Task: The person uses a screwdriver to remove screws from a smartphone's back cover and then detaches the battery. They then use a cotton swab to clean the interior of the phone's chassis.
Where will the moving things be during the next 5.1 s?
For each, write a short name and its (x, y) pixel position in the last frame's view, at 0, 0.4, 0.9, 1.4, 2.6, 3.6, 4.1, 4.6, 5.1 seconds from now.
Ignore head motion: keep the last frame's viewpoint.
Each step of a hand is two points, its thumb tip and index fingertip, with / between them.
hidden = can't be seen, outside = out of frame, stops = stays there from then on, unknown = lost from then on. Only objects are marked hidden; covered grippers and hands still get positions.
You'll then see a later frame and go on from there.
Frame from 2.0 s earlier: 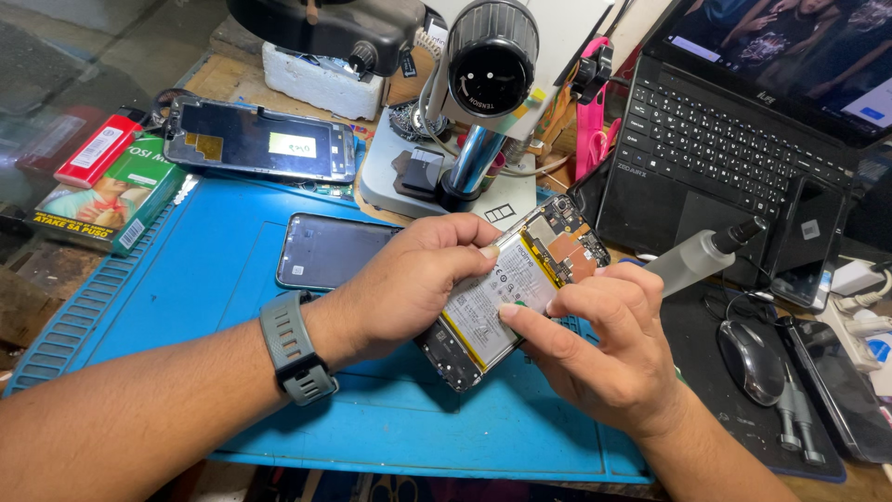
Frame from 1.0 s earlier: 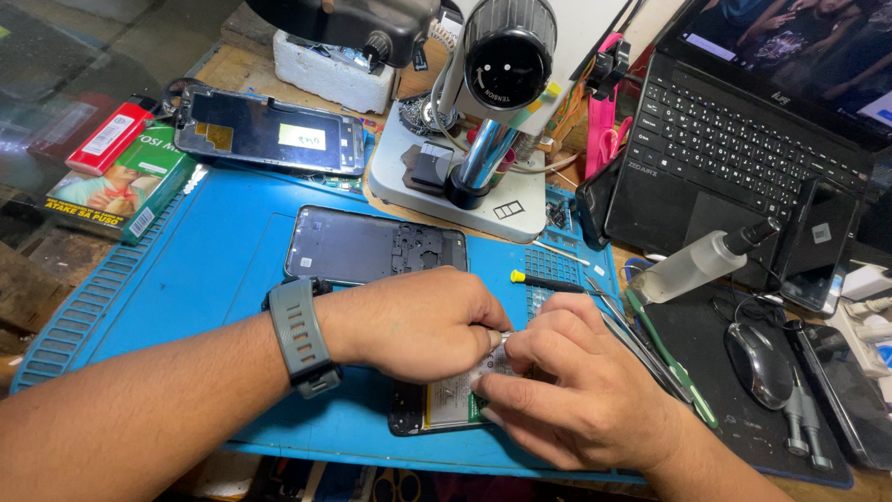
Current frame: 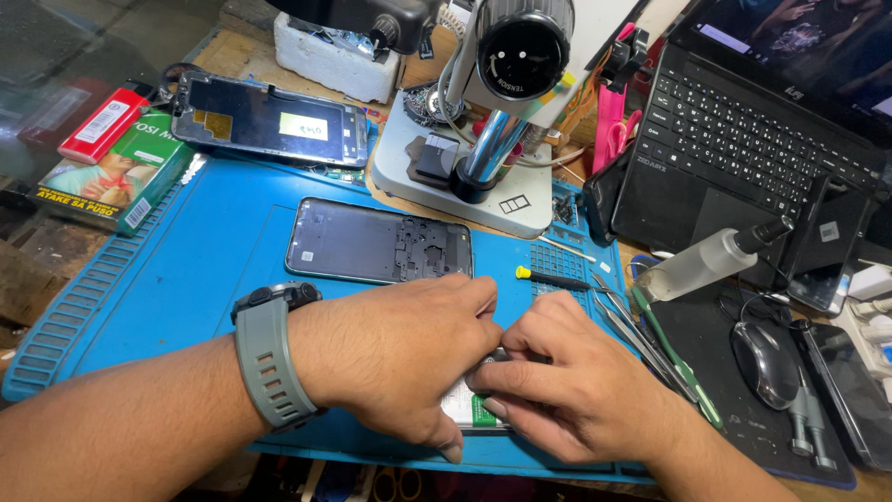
left hand: (450, 458)/(464, 362) (441, 467)/(463, 346) (437, 468)/(459, 350) (435, 466)/(455, 347) (436, 464)/(453, 348) (435, 466)/(450, 349) (436, 465)/(442, 350) (435, 464)/(455, 345) (432, 467)/(457, 350)

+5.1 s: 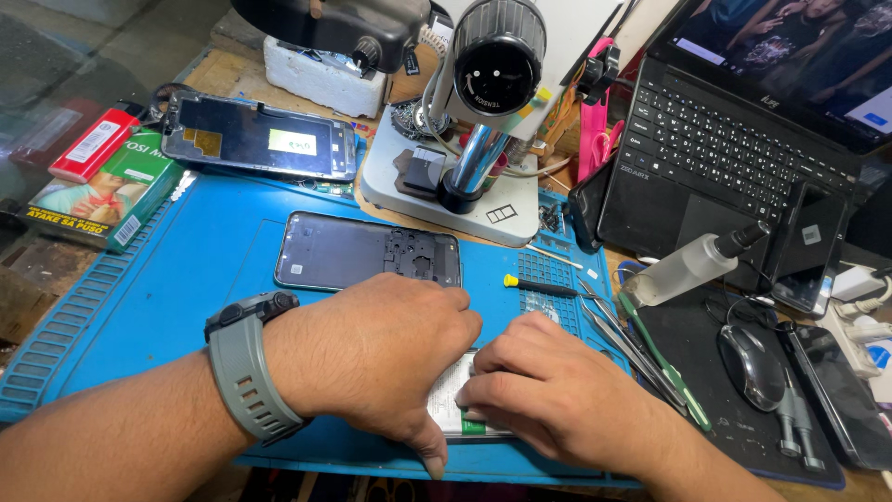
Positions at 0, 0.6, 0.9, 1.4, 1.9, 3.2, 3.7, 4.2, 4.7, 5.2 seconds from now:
opened smartphone chassis: (460, 395) (469, 395) (463, 396) (460, 395) (462, 391) (499, 362) (545, 289) (530, 314) (535, 334) (539, 331)
silver phone battery with yellow edges: (454, 395) (454, 395) (454, 395) (454, 395) (454, 395) (485, 358) hidden hidden hidden hidden
left hand: (424, 473)/(449, 356) (426, 474)/(449, 351) (427, 477)/(450, 358) (425, 471)/(449, 351) (426, 469)/(449, 352) (462, 411)/(510, 314) (546, 375)/(592, 210) (534, 390)/(590, 217) (537, 419)/(615, 246) (537, 416)/(621, 268)
right hand: (487, 427)/(466, 402) (501, 390)/(491, 382) (489, 413)/(470, 392) (497, 419)/(498, 410) (485, 465)/(460, 415) (498, 411)/(498, 352) (548, 365)/(556, 337) (547, 373)/(549, 329) (526, 400)/(523, 375) (535, 412)/(527, 370)

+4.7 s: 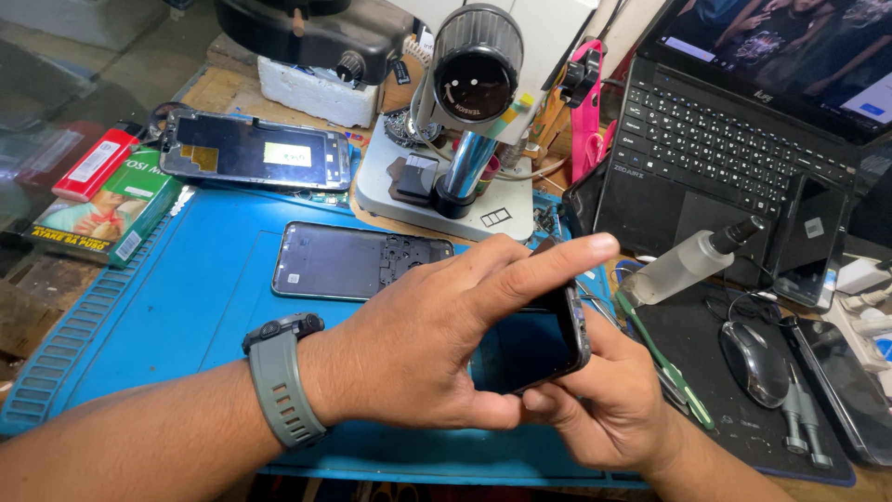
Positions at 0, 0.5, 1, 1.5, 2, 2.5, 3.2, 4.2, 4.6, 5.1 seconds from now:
opened smartphone chassis: (530, 335) (532, 331) (529, 298) (486, 262) (449, 263) (468, 258) (527, 246) (525, 282) (541, 309) (548, 319)
silver phone battery with yellow edges: hidden hidden (565, 320) (569, 300) (575, 310) (560, 364) stops
left hand: (532, 418)/(598, 246) (531, 414)/(606, 268) (507, 382)/(577, 207) (479, 308)/(536, 178) (475, 207)/(495, 207) (471, 205)/(495, 171) (504, 235)/(522, 203) (509, 252)/(564, 256) (535, 296)/(577, 230) (546, 321)/(586, 241)
right hand: (524, 400)/(521, 376) (531, 411)/(523, 370) (581, 347)/(581, 354) (615, 285)/(630, 313) (593, 254)/(584, 238) (556, 281)/(549, 268) (564, 294)/(579, 251) (550, 301)/(592, 274) (554, 303)/(583, 280) (565, 308)/(590, 294)

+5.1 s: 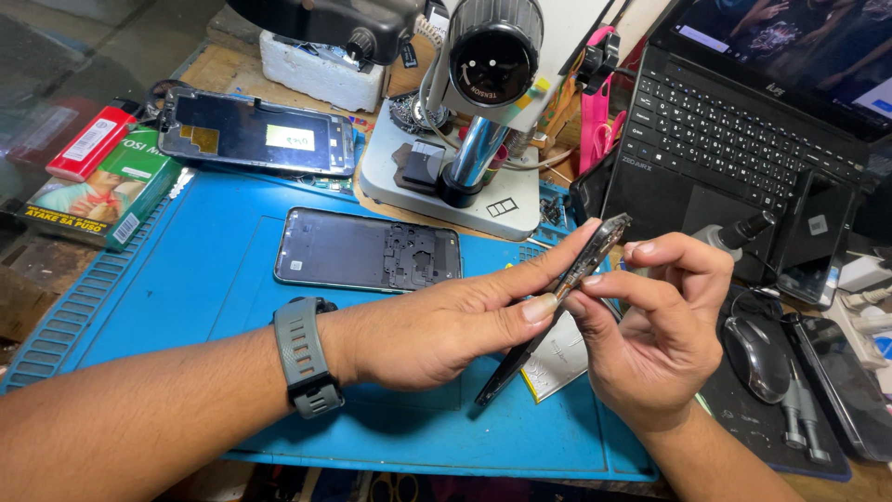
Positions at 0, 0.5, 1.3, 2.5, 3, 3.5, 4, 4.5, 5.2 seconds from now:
opened smartphone chassis: (552, 307) (550, 311) (516, 277) (534, 268) (525, 261) (513, 270) (521, 255) (514, 260) (521, 249)
left hand: (552, 308)/(592, 229) (552, 309)/(593, 231) (507, 235)/(559, 251) (510, 295)/(548, 197) (508, 276)/(552, 204) (509, 257)/(551, 212) (517, 231)/(554, 225) (518, 238)/(550, 231) (520, 254)/(552, 224)
right hand: (568, 297)/(594, 283) (566, 299)/(591, 287) (514, 326)/(551, 234) (507, 341)/(543, 254) (496, 346)/(529, 259) (488, 356)/(527, 260) (487, 347)/(527, 251) (496, 343)/(535, 259) outside

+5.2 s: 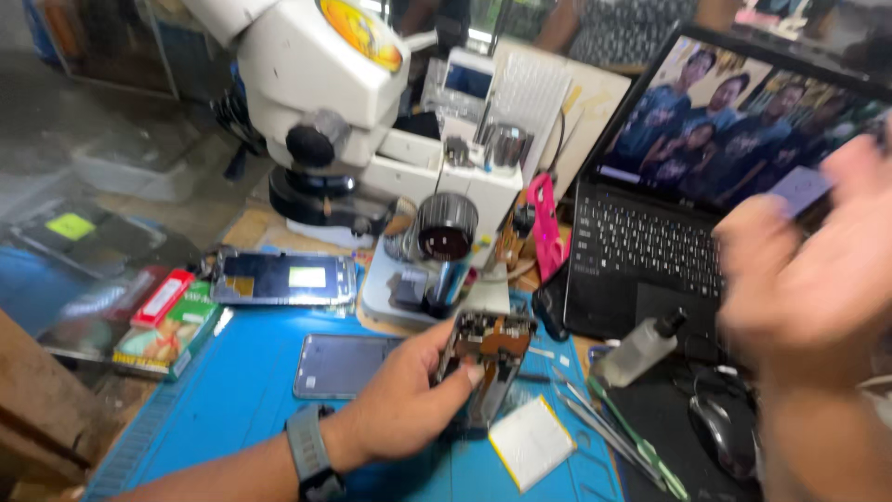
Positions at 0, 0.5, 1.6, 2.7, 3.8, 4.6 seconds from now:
opened smartphone chassis: (481, 371) (476, 383) (478, 369) (460, 375) (473, 386) (471, 383)
left hand: (479, 375)/(503, 348) (481, 377)/(502, 349) (476, 373)/(475, 335) (451, 384)/(477, 333) (449, 375)/(491, 348) (450, 420)/(475, 349)
right hand: (720, 270)/(776, 158) (634, 122)/(689, 36) outside (463, 408)/(470, 356) (458, 428)/(477, 427) (489, 427)/(511, 395)

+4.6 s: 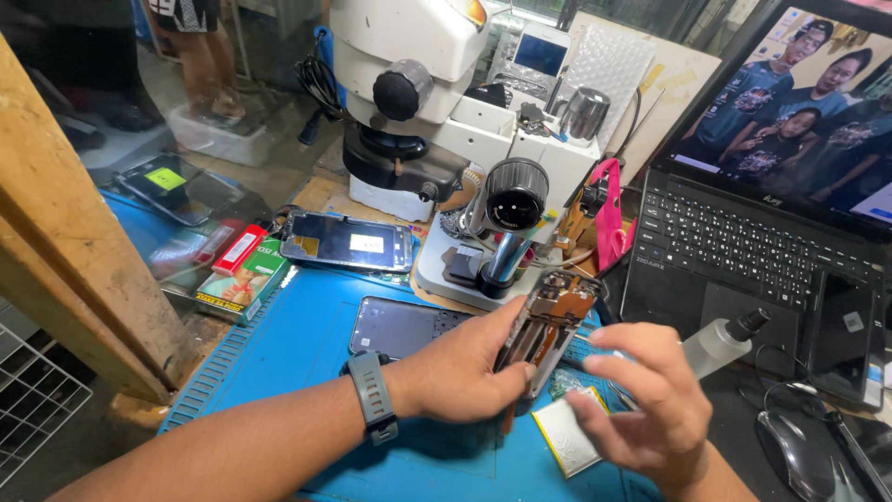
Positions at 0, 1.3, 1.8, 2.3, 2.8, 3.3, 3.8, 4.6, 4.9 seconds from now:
opened smartphone chassis: (544, 342) (567, 349) (573, 370) (574, 377) (572, 361) (563, 346) (581, 355) (596, 365) (586, 377)
left hand: (520, 375)/(550, 309) (549, 372)/(584, 314) (549, 407)/(577, 340) (549, 418)/(587, 351) (554, 401)/(572, 338) (552, 359)/(583, 327) (561, 424)/(575, 334) (569, 440)/(560, 302) (558, 397)/(575, 329)
right hand: (564, 386)/(594, 354) (553, 383)/(591, 314) (562, 389)/(597, 334) (560, 398)/(596, 339) (565, 385)/(595, 317) (562, 374)/(617, 296) (568, 391)/(616, 325) (658, 387)/(666, 354) (569, 387)/(631, 320)

